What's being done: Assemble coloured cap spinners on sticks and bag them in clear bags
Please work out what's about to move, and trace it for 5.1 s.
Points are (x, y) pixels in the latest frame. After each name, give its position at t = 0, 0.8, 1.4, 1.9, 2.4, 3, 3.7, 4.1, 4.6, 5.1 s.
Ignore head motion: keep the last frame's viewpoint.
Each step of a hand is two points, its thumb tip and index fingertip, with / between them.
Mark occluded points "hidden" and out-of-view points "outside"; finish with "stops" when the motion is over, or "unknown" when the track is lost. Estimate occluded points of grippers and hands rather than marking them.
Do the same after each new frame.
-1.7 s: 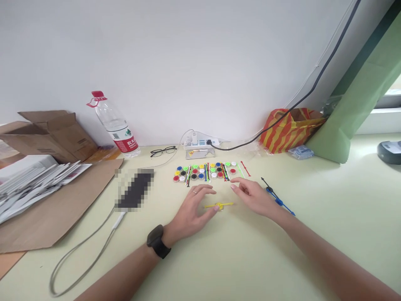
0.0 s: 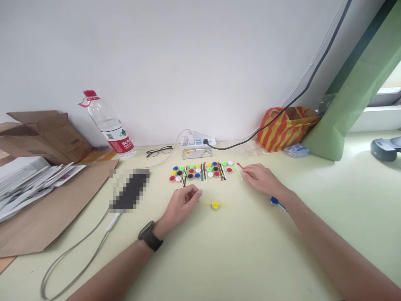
yellow cap spinner with arrow: (215, 205) (215, 205) (215, 205) (215, 205) (215, 205) (215, 205) (215, 205) (228, 209) (256, 203) (255, 198)
red arrow stick: (242, 168) (243, 172) (249, 166) (246, 165) (238, 170) (239, 178) (221, 195) (224, 208) (255, 203) (227, 182)
red round cap: (229, 170) (229, 170) (229, 170) (229, 170) (229, 170) (232, 180) (218, 192) stops
right hand: (245, 174)/(241, 175) (250, 176)/(242, 172) (253, 171)/(248, 167) (252, 167)/(246, 166) (245, 173)/(239, 176) (246, 179)/(245, 181) (229, 193)/(223, 197) (234, 202)/(235, 207) (257, 192)/(260, 193) (237, 179)/(231, 181)

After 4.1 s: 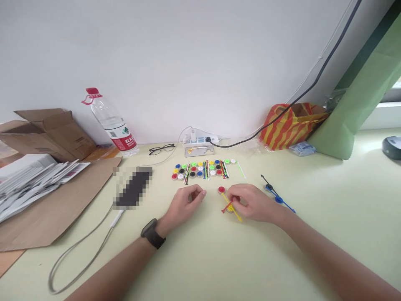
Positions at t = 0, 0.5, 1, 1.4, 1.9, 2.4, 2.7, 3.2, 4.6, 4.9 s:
yellow cap spinner with arrow: (231, 207) (260, 202) (259, 198) (258, 194) stops
red arrow stick: (227, 207) (258, 203) (231, 181) (213, 191) (213, 197) (212, 204) (214, 205) hidden (217, 207) (217, 207)
red round cap: (221, 189) (221, 189) (221, 189) (221, 194) (216, 199) (215, 206) stops
left hand: (206, 192)/(203, 200) (206, 193)/(203, 201) (206, 193)/(203, 201) (205, 193)/(204, 199) (209, 208)/(214, 191) (215, 209)/(220, 200) (217, 211)/(219, 207) (218, 217)/(217, 218) (200, 186)/(201, 194) (200, 186)/(201, 194)
right hand: (237, 201)/(239, 206) (261, 191)/(264, 192) (241, 178)/(234, 179) (221, 190)/(216, 189) (218, 196)/(217, 193) (216, 203)/(217, 203) (215, 206)/(217, 201) (219, 208)/(219, 206) (242, 178)/(236, 172) (242, 176)/(237, 176)

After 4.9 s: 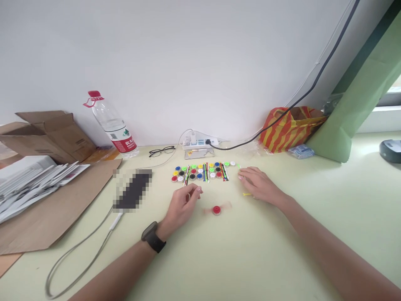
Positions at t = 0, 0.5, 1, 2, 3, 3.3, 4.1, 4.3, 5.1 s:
green arrow stick: (241, 171) (245, 177) (249, 178) hidden (246, 168) (234, 167) (237, 169) (242, 174) (220, 197)
green round cap: (227, 164) (227, 164) (227, 164) (227, 164) (227, 164) (227, 164) (231, 170) (236, 175) (212, 198)

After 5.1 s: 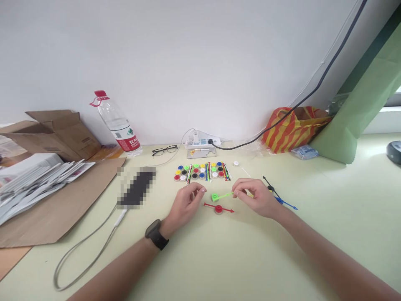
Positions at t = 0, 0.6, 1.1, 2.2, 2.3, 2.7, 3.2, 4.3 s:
red arrow stick: (219, 208) (235, 207) (270, 206) stops
red round cap: (219, 209) (235, 209) (270, 207) stops
green arrow stick: (223, 196) (238, 201) (260, 191) (213, 195) (214, 195) (218, 201) stops
green round cap: (214, 197) (214, 197) (214, 197) (215, 197) (215, 197) (220, 202) stops
left hand: (203, 189)/(205, 195) (205, 191)/(206, 197) (206, 192)/(207, 197) (209, 197)/(213, 195) (210, 199)/(215, 196) (215, 208)/(222, 200) (214, 209)/(226, 202) (206, 190)/(210, 183)
right hand: (236, 194)/(237, 203) (249, 194)/(259, 197) (265, 180)/(278, 184) (221, 198)/(219, 201) (222, 199)/(219, 202) (226, 199)/(228, 206) (227, 199)/(230, 206) (230, 188)/(229, 183)

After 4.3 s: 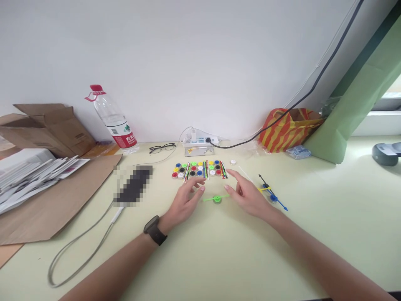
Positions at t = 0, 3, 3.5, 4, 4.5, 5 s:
white arrow stick: (246, 173) (246, 173) (246, 173) (246, 173) (247, 173) (246, 161)

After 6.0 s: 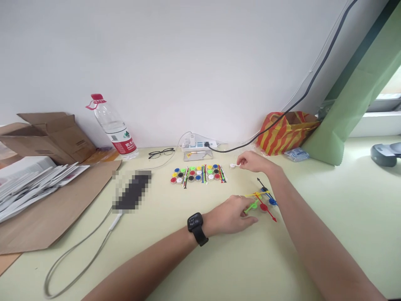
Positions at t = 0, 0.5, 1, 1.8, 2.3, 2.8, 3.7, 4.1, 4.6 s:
white arrow stick: (237, 165) (238, 169) (235, 192) (213, 200) (204, 203) (204, 207) (206, 209) (209, 208) (209, 205)
white round cap: (232, 166) (233, 170) (229, 193) (205, 209) (204, 207) (206, 205) (207, 208) (207, 207) (208, 203)
left hand: (258, 221)/(253, 219) (228, 194)/(228, 196) (204, 204)/(203, 195) (208, 214)/(209, 211) (211, 212)/(206, 204) (214, 215)/(212, 206) (213, 211)/(213, 205) (210, 210)/(212, 206) (206, 203)/(208, 198)
right hand: (243, 167)/(239, 167) (244, 171)/(239, 171) (244, 195)/(240, 198) (220, 198)/(216, 200) (210, 208)/(213, 210) (211, 209)/(211, 212) (214, 211)/(213, 216) (214, 209)/(211, 214) (219, 198)/(214, 194)

